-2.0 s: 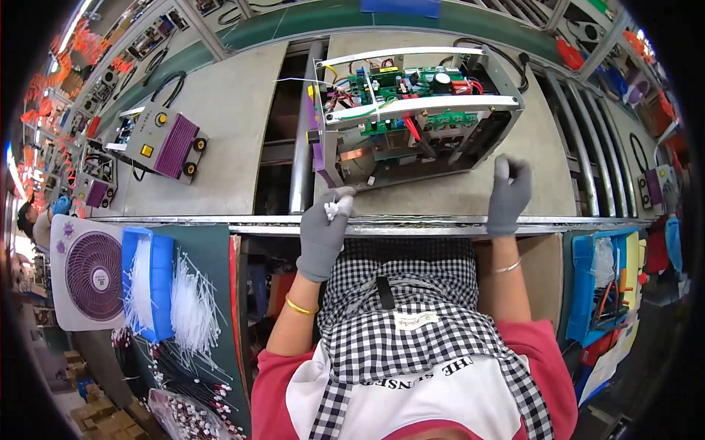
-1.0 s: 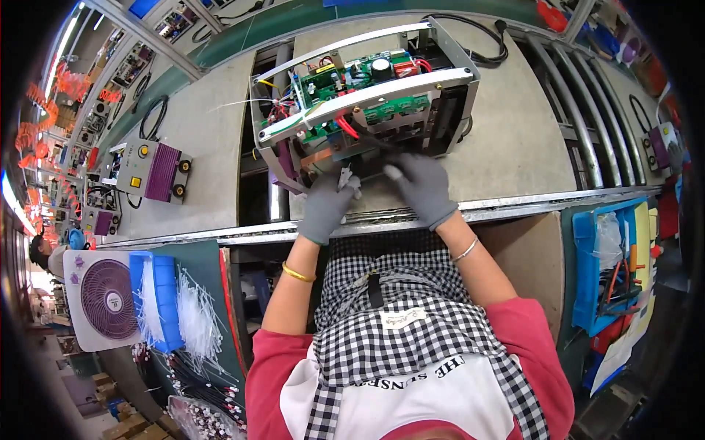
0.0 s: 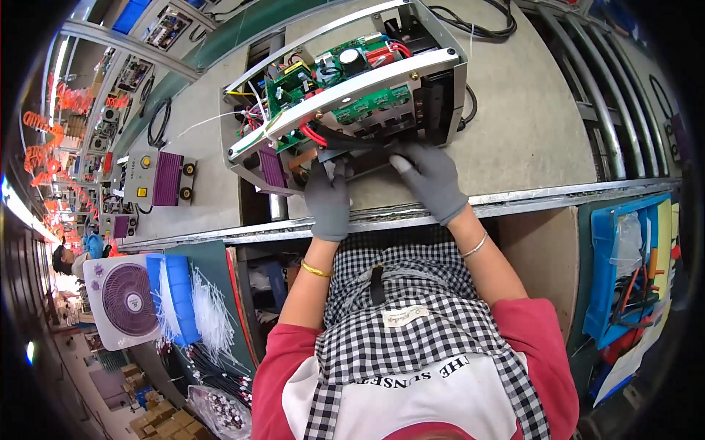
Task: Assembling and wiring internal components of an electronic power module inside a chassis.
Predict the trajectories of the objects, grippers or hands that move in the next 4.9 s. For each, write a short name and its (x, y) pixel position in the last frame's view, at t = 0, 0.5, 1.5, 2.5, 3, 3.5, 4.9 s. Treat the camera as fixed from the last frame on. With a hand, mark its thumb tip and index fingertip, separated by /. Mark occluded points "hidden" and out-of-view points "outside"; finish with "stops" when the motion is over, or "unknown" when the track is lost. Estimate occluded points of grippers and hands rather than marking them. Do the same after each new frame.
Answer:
small bunch of white cable ties: (329, 169) (327, 169) (337, 185) (341, 179) (350, 165) (312, 148) (301, 165)
left hand: (341, 165)/(337, 163) (341, 167)/(332, 167) (350, 181)/(347, 170) (322, 126)/(326, 127) (298, 114)/(314, 114) (325, 135)/(322, 120) (317, 145)/(303, 131)
right hand: (396, 159)/(398, 149) (397, 162)/(397, 153) (353, 197)/(348, 164) (397, 163)/(402, 153) (348, 137)/(349, 128) (342, 134)/(353, 127) (338, 152)/(334, 145)

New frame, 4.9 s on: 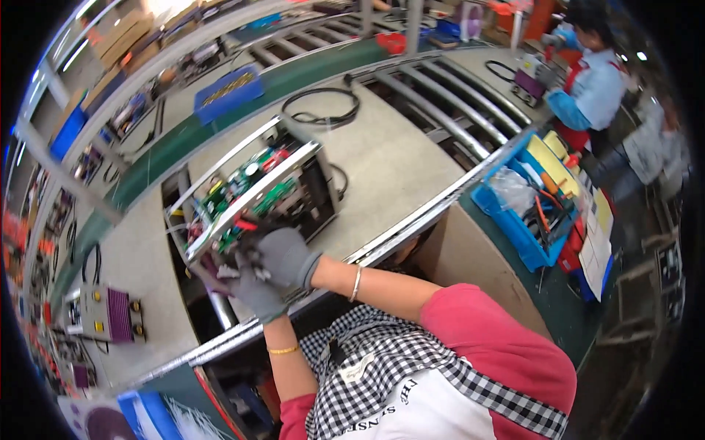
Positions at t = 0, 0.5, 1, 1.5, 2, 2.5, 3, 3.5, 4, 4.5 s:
small bunch of white cable ties: (233, 272) (218, 255) (275, 280) (287, 286) (291, 289) (290, 292) (257, 277) (257, 258) stops
white cable tie: hidden hidden hidden hidden hidden (317, 286) (306, 239) (293, 233) (279, 227) (279, 230)
left hand: (241, 251)/(227, 244) (224, 247)/(233, 231) (247, 253)/(260, 246) (263, 266)/(270, 262) (268, 272)/(275, 267) (276, 275)/(288, 271) (265, 255)/(275, 263) (273, 248)/(261, 252) stops
right hand: (259, 254)/(254, 249) (240, 259)/(242, 254) (304, 251)/(296, 251) (328, 280)/(331, 282) (322, 297)/(310, 282) (322, 278)/(322, 268) (346, 224)/(343, 222) (301, 252)/(301, 244) (297, 216)/(302, 208) (298, 221)/(303, 212)

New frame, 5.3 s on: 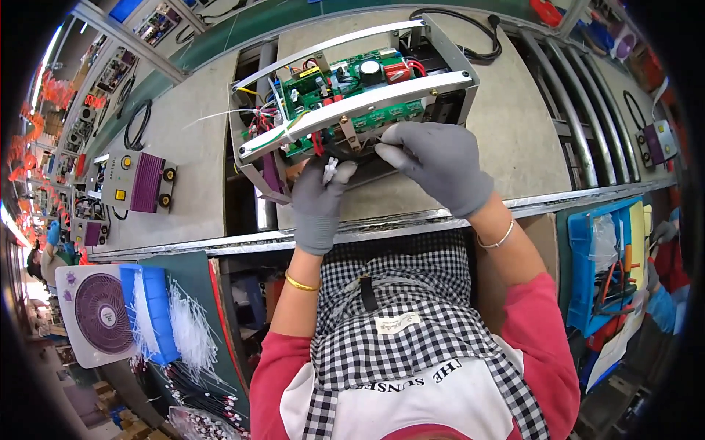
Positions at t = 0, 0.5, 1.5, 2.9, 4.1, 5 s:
small bunch of white cable ties: (329, 172) (346, 191) (356, 172) (365, 197) (330, 163) (319, 152)
white cable tie: (363, 143) (321, 157) (332, 152) (326, 149) hidden hidden
left hand: (354, 167)/(341, 163) (364, 180)/(375, 193) (369, 164)/(364, 167) (356, 165)/(361, 170) (351, 157)/(346, 159) (348, 138)/(352, 148)
right hand: (386, 152)/(397, 143) (382, 152)/(390, 141) (389, 159)/(397, 148) (384, 166)/(383, 154) (358, 190)/(357, 182) (351, 129)/(342, 84)

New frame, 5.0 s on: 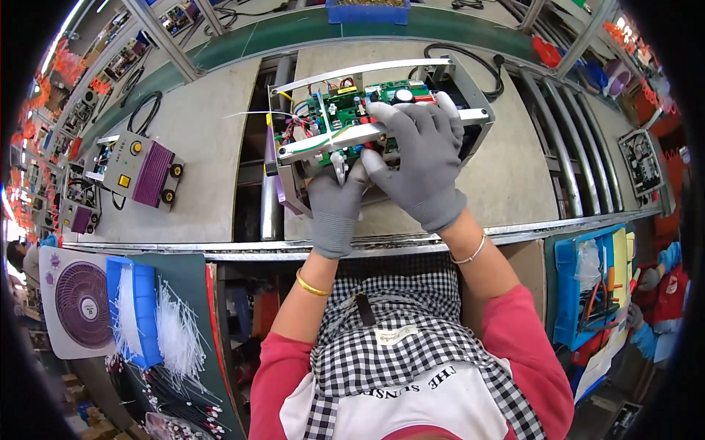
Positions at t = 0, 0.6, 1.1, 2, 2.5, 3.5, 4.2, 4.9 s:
small bunch of white cable ties: (339, 167) (357, 186) (319, 198) (347, 185) (355, 174) (343, 177) (342, 180) (338, 184)
white cable tie: hidden hidden (401, 194) (358, 164) (370, 164) (394, 165) (395, 172) (388, 164)
left hand: (369, 158)/(369, 167) (368, 187)/(357, 160) (341, 189)/(340, 172) (350, 188)/(348, 169) (351, 181)/(348, 166) (367, 167)/(377, 172) (367, 167)/(374, 171) (356, 169)/(373, 174)
right hand: (378, 149)/(379, 107) (369, 185)/(371, 166) (440, 160)/(428, 147) (384, 161)/(387, 128) (393, 146)/(380, 141) (403, 174)/(401, 161) (393, 186)/(401, 176) (382, 181)/(391, 173)

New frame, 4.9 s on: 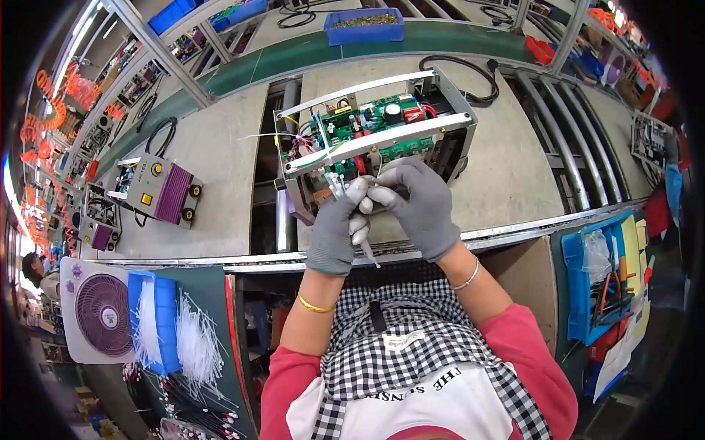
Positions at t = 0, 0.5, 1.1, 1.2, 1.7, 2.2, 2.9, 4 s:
open welder chassis with circuit boards: (374, 141) (374, 141) (374, 141) (374, 141) (374, 141) (377, 147) (489, 136) (577, 146)
small bunch of white cable ties: (343, 196) (341, 180) (359, 177) (360, 179) (347, 227) (255, 204) (389, 168) hidden
white cable tie: (378, 172) (363, 186) (375, 178) (372, 172) (368, 186) (368, 186) (368, 186) hidden
gray pallet board: (421, 148) (421, 148) (421, 148) (421, 148) (421, 148) (420, 159) (492, 153) (567, 151)
left hand: (358, 181)/(375, 185) (361, 172)/(360, 180) (378, 170)/(373, 174) (374, 175)/(370, 171) (357, 219)/(358, 202) (280, 205)/(276, 190) (411, 167)/(405, 156) (186, 191)/(184, 186)
right hand: (382, 190)/(389, 182) (376, 210)/(377, 202) (393, 182)/(385, 179) (384, 184)/(376, 179) (417, 199)/(409, 192) (446, 227)/(443, 225) (424, 255)/(427, 246) (437, 224)/(433, 220)

